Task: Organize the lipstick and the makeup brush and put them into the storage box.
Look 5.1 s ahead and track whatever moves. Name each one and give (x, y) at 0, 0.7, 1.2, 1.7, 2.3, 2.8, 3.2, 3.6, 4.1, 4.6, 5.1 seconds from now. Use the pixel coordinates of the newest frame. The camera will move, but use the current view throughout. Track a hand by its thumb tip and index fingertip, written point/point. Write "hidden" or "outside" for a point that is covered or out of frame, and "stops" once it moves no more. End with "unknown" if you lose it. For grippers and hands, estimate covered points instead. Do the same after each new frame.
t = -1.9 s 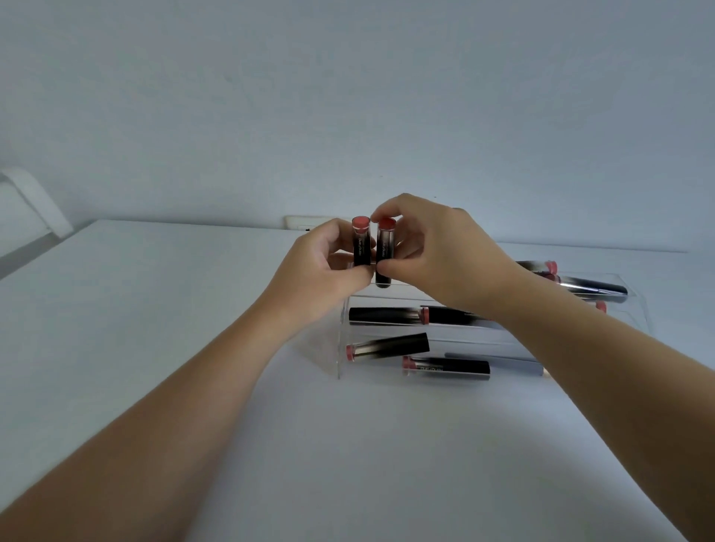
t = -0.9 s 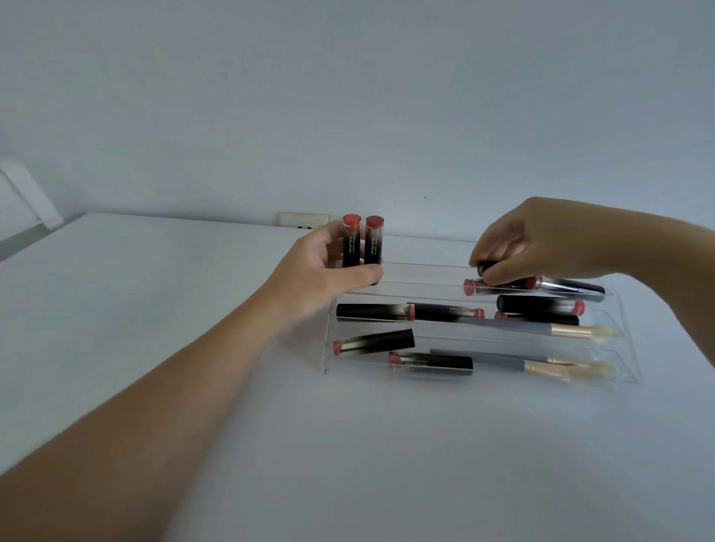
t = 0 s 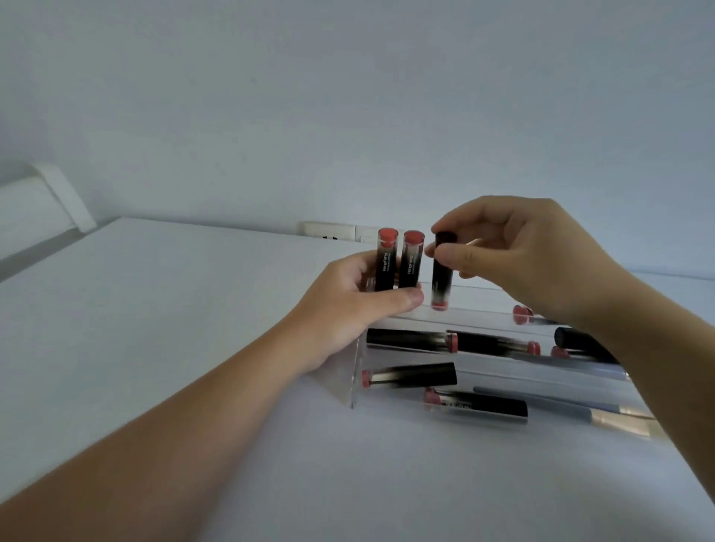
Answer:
black lipstick with red end: (442, 270) (466, 250) (460, 259) (443, 270) (436, 269) stops
black lipstick with red end: (530, 316) (530, 316) (530, 316) (530, 316) (530, 316) (530, 316) (530, 316) (572, 313) (531, 281) (478, 274) (468, 272)
right hand: (436, 249)/(434, 236) (468, 256)/(488, 245) (454, 264)/(457, 241) (433, 283)/(442, 256) (426, 285)/(431, 255) (471, 284)/(465, 247) (522, 308)/(505, 302) (514, 292)/(503, 299) (515, 257)/(504, 252) (479, 263)/(459, 228) (462, 279)/(452, 232)

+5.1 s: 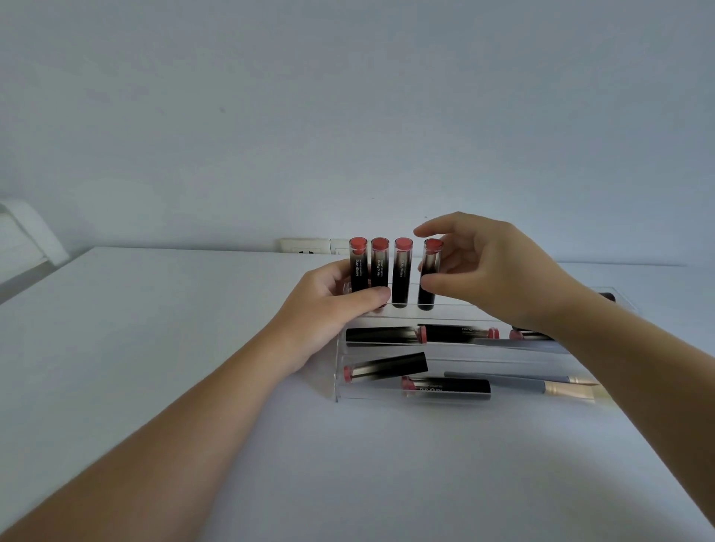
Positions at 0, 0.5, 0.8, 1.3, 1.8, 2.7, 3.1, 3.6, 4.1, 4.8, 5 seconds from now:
black lipstick with red end: (385, 335) (385, 335) (385, 335) (385, 335) (398, 334) (357, 304) stops
black lipstick with red end: (461, 333) (461, 333) (461, 333) (461, 333) (461, 333) (461, 333) (461, 333) (461, 333) (449, 340) (466, 323) (472, 319)
left hand: (388, 289)/(389, 272) (371, 305)/(345, 296) (388, 320)/(405, 316) (395, 325)/(409, 314) (399, 333)/(420, 307) (357, 311)/(366, 262) (355, 314)/(364, 273) (375, 313)/(371, 275) (363, 323)/(362, 272) (385, 318)/(358, 279) (383, 319)/(356, 270)
right hand: (425, 280)/(413, 238) (424, 288)/(417, 237) (413, 276)/(423, 254) (418, 291)/(414, 259) (413, 288)/(416, 269) (415, 293)/(415, 257) (454, 310)/(456, 304) (441, 311)/(401, 329) (446, 321)/(392, 326) (446, 328)/(445, 317) (449, 317)/(436, 301)

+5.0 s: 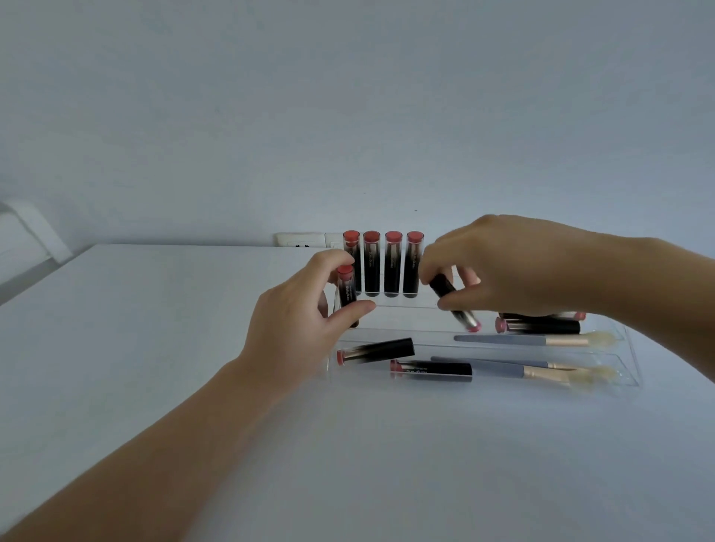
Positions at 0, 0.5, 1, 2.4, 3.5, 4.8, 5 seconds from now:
black lipstick with red end: (455, 303) (433, 305) (462, 322) (377, 298) (381, 297) (372, 300) (372, 300)
black lipstick with red end: (375, 352) (375, 352) (375, 352) (375, 352) (380, 352) (345, 336) (345, 336)
left hand: (374, 305)/(349, 260) (353, 307)/(347, 259) (352, 306)/(349, 260) (356, 339)/(350, 325) (378, 352)/(376, 338) (345, 337)/(355, 305) (357, 338)/(349, 307)
right hand: (434, 302)/(423, 288) (423, 303)/(415, 281) (472, 306)/(466, 313) (371, 304)/(366, 254) (379, 301)/(366, 249) (380, 303)/(363, 258) (381, 301)/(364, 258)

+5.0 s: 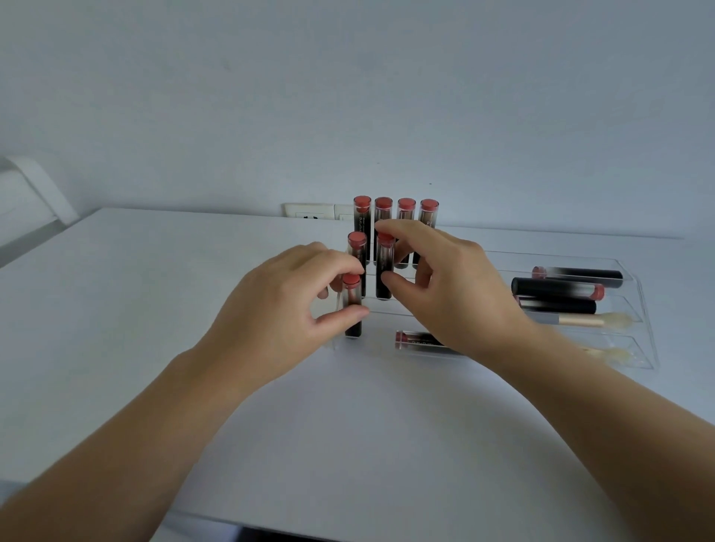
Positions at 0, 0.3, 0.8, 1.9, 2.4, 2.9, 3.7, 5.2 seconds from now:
black lipstick with red end: (425, 341) (425, 341) (425, 341) (425, 341) (427, 337) (424, 342) (428, 241) (401, 254)
left hand: (366, 306)/(358, 275) (376, 314)/(345, 277) (371, 321)/(349, 271) (382, 256)/(398, 234) (382, 256)/(398, 233) (378, 254)/(389, 227) (380, 241)/(374, 229) (405, 244)/(407, 241)
right hand: (391, 272)/(376, 226) (389, 271)/(375, 224) (390, 271)/(376, 218) (424, 309)/(363, 323) (430, 321)/(398, 336) (431, 329)/(407, 338) (424, 231)/(424, 218) (484, 244)/(479, 236)

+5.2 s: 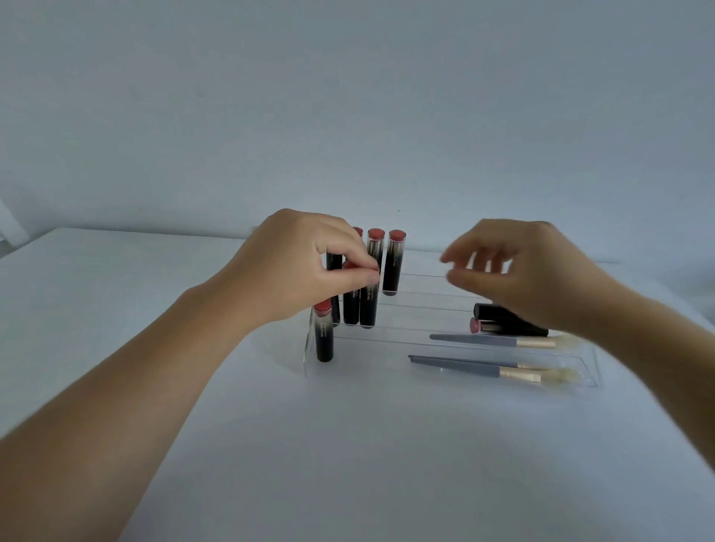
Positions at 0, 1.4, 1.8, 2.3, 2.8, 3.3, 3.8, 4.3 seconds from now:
black lipstick with red end: (369, 296) (377, 296) (376, 296) (378, 297) (377, 298) (375, 298) (376, 297) (388, 306)
black lipstick with red end: (498, 314) (437, 274) (475, 223) (442, 262) (411, 285) (401, 297) stops
left hand: (375, 274)/(377, 271) (375, 281)/(378, 269) (375, 278)/(378, 266) (380, 280)/(380, 269) (380, 279)/(382, 267) (377, 280)/(379, 270) (378, 285)/(381, 267) (411, 267)/(411, 249)
right hand: (448, 274)/(443, 267) (453, 260)/(469, 258) (492, 239)/(471, 216) (423, 282)/(434, 269) (402, 287)/(405, 282) (401, 301)/(394, 268) (397, 299)/(391, 262) (493, 282)/(478, 274)

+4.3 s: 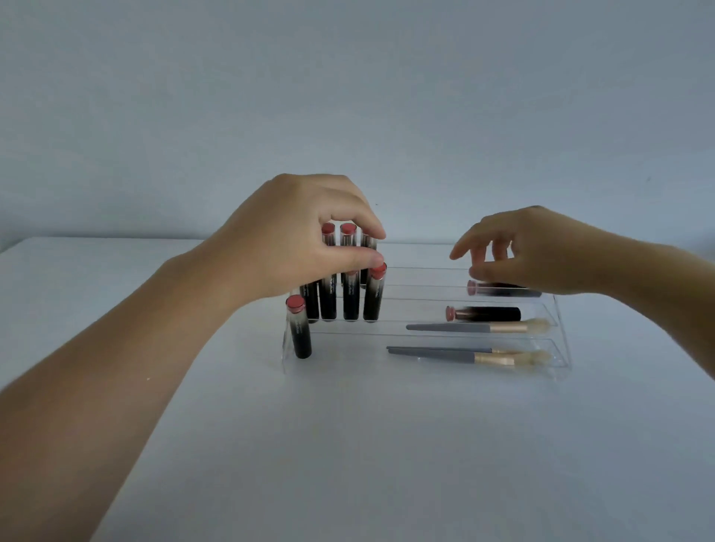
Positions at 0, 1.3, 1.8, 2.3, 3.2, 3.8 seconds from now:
black lipstick with red end: (504, 289) (490, 254) (412, 275) (342, 281) (342, 309) (336, 303)
black lipstick with red end: (484, 314) (484, 314) (484, 314) (484, 314) (489, 314) (503, 291)
left hand: (380, 260)/(380, 242) (377, 273)/(388, 261) (378, 268)/(379, 239) (349, 284)/(353, 243) (348, 305)/(362, 259) (341, 303)/(348, 252)
right hand: (466, 271)/(451, 263) (483, 237)/(479, 227) (417, 248)/(413, 217) (408, 264)/(398, 255) (477, 308)/(459, 317) (485, 292)/(471, 293)

